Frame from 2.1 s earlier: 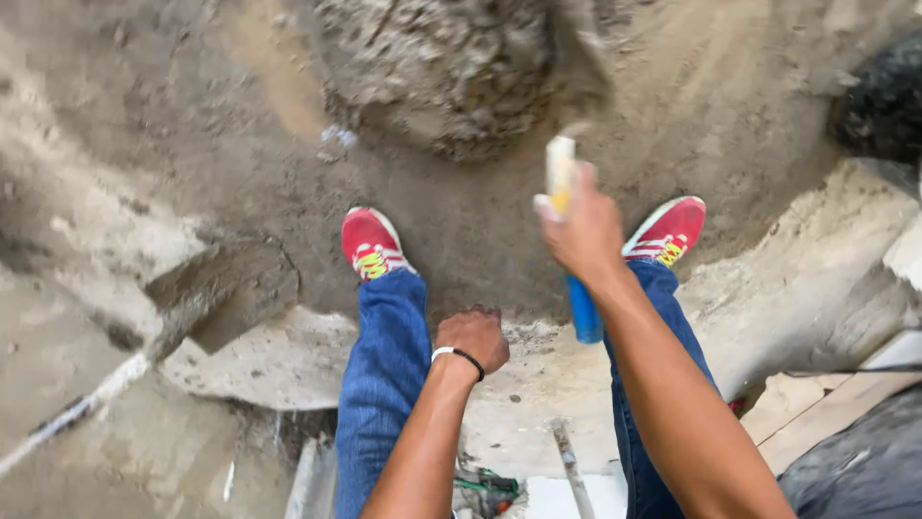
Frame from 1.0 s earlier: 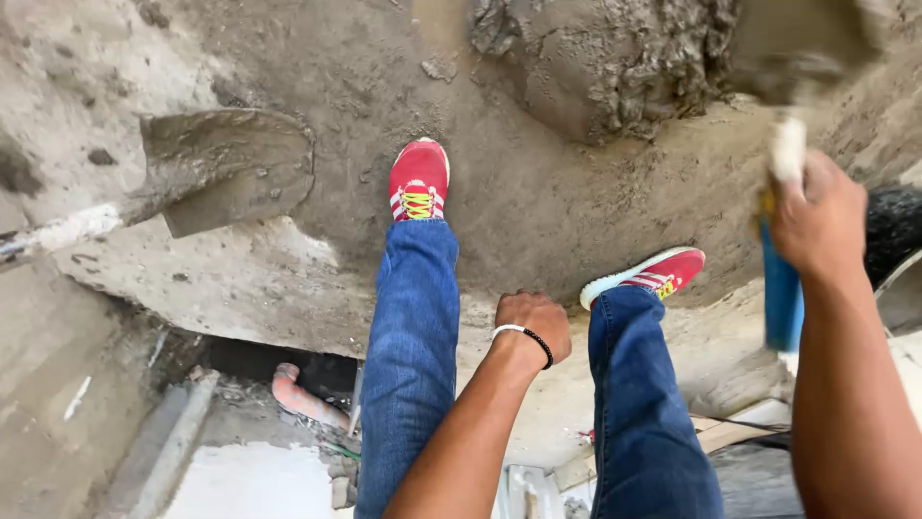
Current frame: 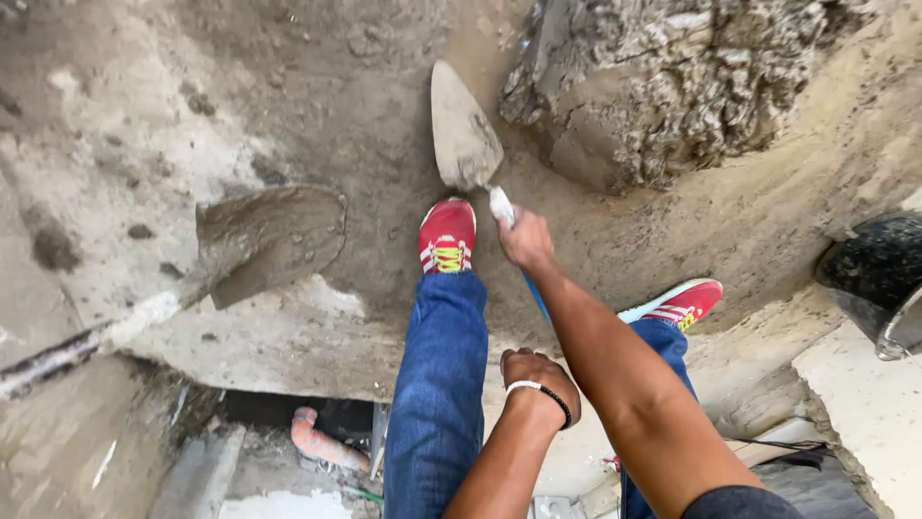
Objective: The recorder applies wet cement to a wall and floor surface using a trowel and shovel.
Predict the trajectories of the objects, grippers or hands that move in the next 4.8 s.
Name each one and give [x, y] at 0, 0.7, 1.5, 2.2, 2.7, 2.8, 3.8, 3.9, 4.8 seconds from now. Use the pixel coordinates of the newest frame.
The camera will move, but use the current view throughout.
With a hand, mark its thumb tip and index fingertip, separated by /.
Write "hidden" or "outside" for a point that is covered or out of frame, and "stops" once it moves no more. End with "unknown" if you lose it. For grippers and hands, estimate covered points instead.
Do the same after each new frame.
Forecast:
trowel with blue and yellow handle: [497, 199] [553, 33] [764, 143] [808, 197] [820, 45] [862, 61] outside outside hidden
left hand: [557, 396]/[547, 380] [549, 382]/[541, 368] [558, 391]/[549, 376] [555, 376]/[547, 371] [570, 370]/[564, 360] [575, 367]/[569, 355] [644, 349]/[632, 335] [653, 342]/[641, 328] [664, 331]/[658, 313]
right hand: [501, 209]/[506, 205] outside [725, 194]/[722, 171] [746, 234]/[766, 231] [779, 101]/[810, 94] [794, 106]/[827, 100] outside outside unknown

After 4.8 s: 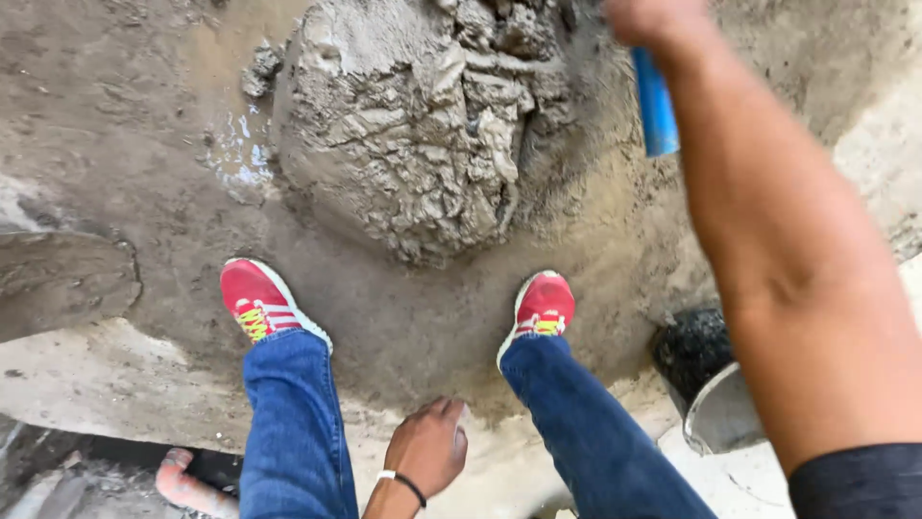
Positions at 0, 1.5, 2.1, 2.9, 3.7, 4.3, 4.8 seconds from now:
trowel with blue and yellow handle: hidden [564, 234] [482, 234] [431, 211] [454, 342] [473, 285] [467, 228]
left hand: [457, 437]/[459, 417] [417, 473]/[413, 461] [412, 463]/[409, 444] [409, 464]/[402, 442] [412, 464]/[401, 450] [415, 473]/[404, 456] [411, 476]/[400, 463]

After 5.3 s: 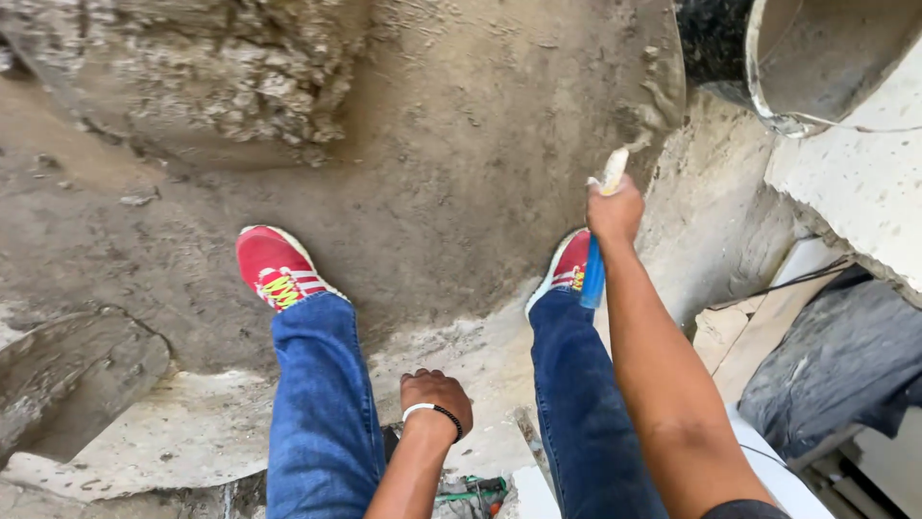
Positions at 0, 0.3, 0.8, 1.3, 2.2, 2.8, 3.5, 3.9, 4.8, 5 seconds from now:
trowel with blue and yellow handle: [617, 161] [627, 152] [435, 79] [399, 29] [353, 103] [454, 255] [358, 280] [350, 201] [279, 239] [260, 201]
left hand: [455, 405]/[442, 394] [450, 407]/[439, 399] [454, 402]/[444, 389] [477, 393]/[469, 381] [424, 362]/[429, 342] [161, 508]/[159, 484] [305, 367]/[308, 365] [321, 378]/[318, 375] [293, 393]/[295, 382] [297, 390]/[297, 381]
right hand: [586, 180]/[597, 185] [595, 167]/[625, 169] [428, 49]/[453, 34] [392, 92]/[410, 57] [367, 163]/[390, 139] [441, 293]/[470, 270] [380, 285]/[390, 275] [366, 230]/[376, 219] [280, 263]/[296, 255] [267, 229]/[281, 214]

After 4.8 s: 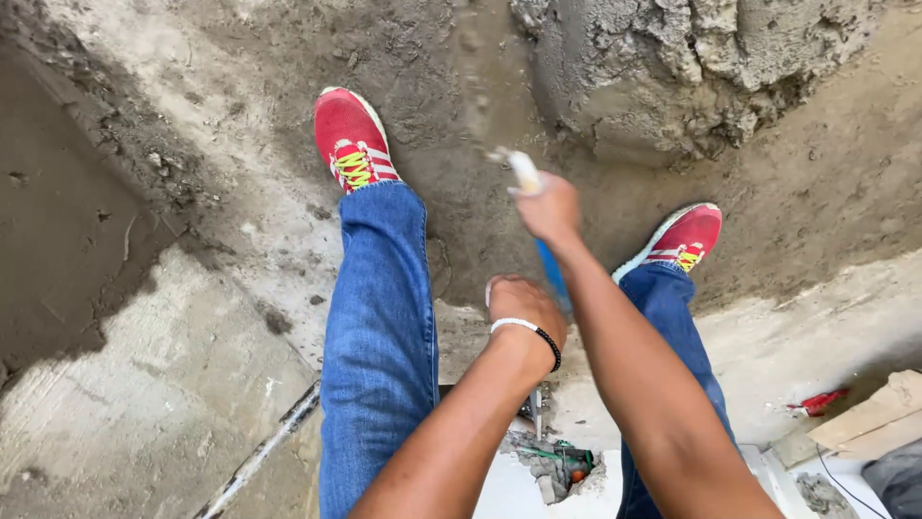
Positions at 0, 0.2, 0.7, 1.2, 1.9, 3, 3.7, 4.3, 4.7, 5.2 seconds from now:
trowel with blue and yellow handle: [520, 164] [510, 121] [727, 93] [707, 94] [920, 71] [563, 19] outside outside [700, 89] [666, 18]
left hand: [542, 318]/[531, 306] [545, 315]/[532, 306] [540, 298]/[537, 288] [607, 307]/[604, 291] [544, 286]/[540, 271] [533, 290]/[524, 275] [511, 285]/[502, 270] [504, 280]/[499, 262] [505, 278]/[499, 261] [515, 266]/[509, 253]
right hand: [516, 189]/[528, 183] [510, 151]/[521, 139] [685, 130]/[696, 139] [671, 128]/[673, 142] [809, 160]/[828, 108] [563, 59]/[569, 43] outside outside [707, 100]/[655, 107] [674, 36]/[642, 60]

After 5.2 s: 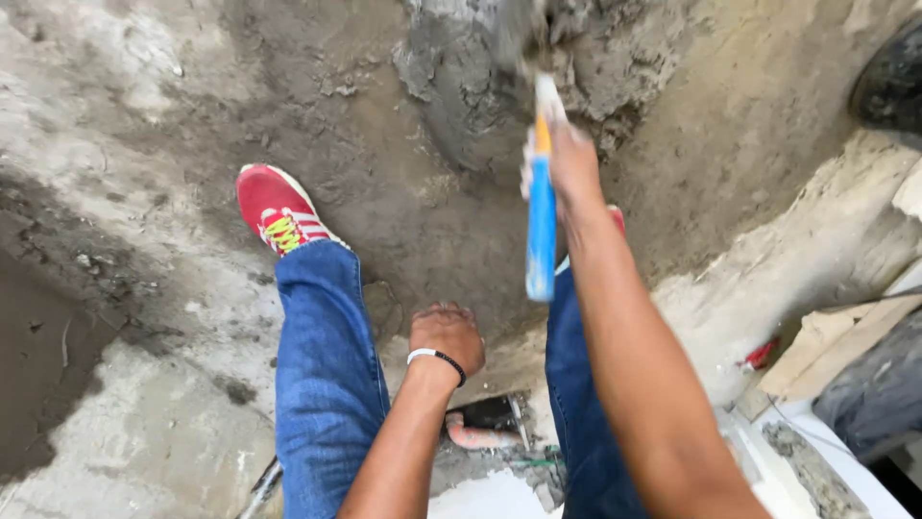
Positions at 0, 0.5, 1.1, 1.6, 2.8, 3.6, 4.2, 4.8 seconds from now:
trowel with blue and yellow handle: [546, 95] [659, 173] [571, 173] [653, 159] hidden [724, 152] [589, 139] [666, 197]
left hand: [469, 333]/[463, 318] [469, 333]/[461, 312] [476, 328]/[470, 310] [481, 327]/[473, 304] [483, 320]/[477, 299] [503, 283]/[482, 262] [494, 287]/[477, 263] [324, 362]/[321, 356]
right hand: [556, 109]/[535, 132] [661, 225]/[637, 210] [556, 213]/[565, 204] [631, 214]/[632, 204] unknown

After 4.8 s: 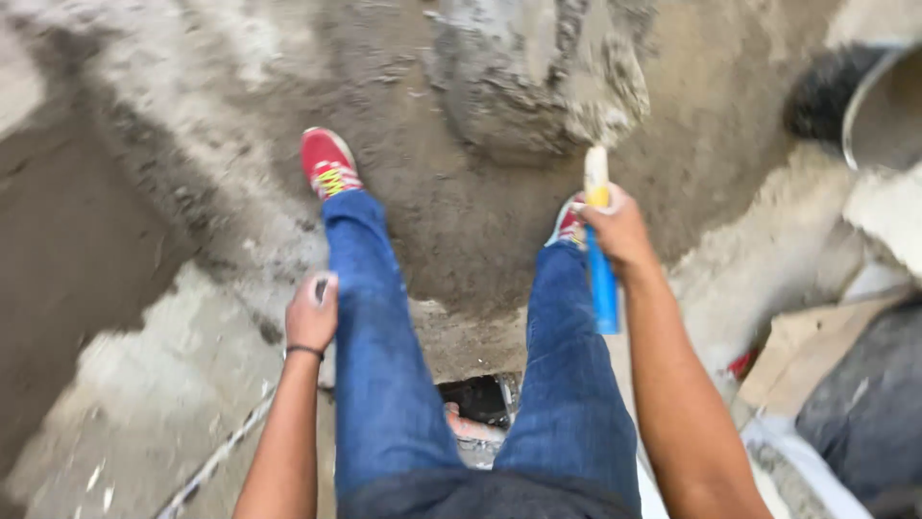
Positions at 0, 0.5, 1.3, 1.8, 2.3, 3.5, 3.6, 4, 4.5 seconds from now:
trowel with blue and yellow handle: [596, 161] [638, 211] [833, 341] [744, 325] [613, 257] [665, 250] [650, 223] [670, 258] [707, 242]
long-handled shovel: [242, 430] [242, 430] [212, 352] [226, 411] outside outside outside outside outside
left hand: [339, 284]/[335, 284] [226, 505]/[237, 506] [48, 508]/[53, 514] outside unknown
right hand: [578, 208]/[581, 201] [625, 239]/[631, 237] [805, 377]/[813, 370] [730, 342]/[727, 340] [583, 302]/[594, 280] [624, 295]/[637, 268] [616, 266]/[637, 242] [631, 318]/[667, 277] [646, 296]/[675, 264]

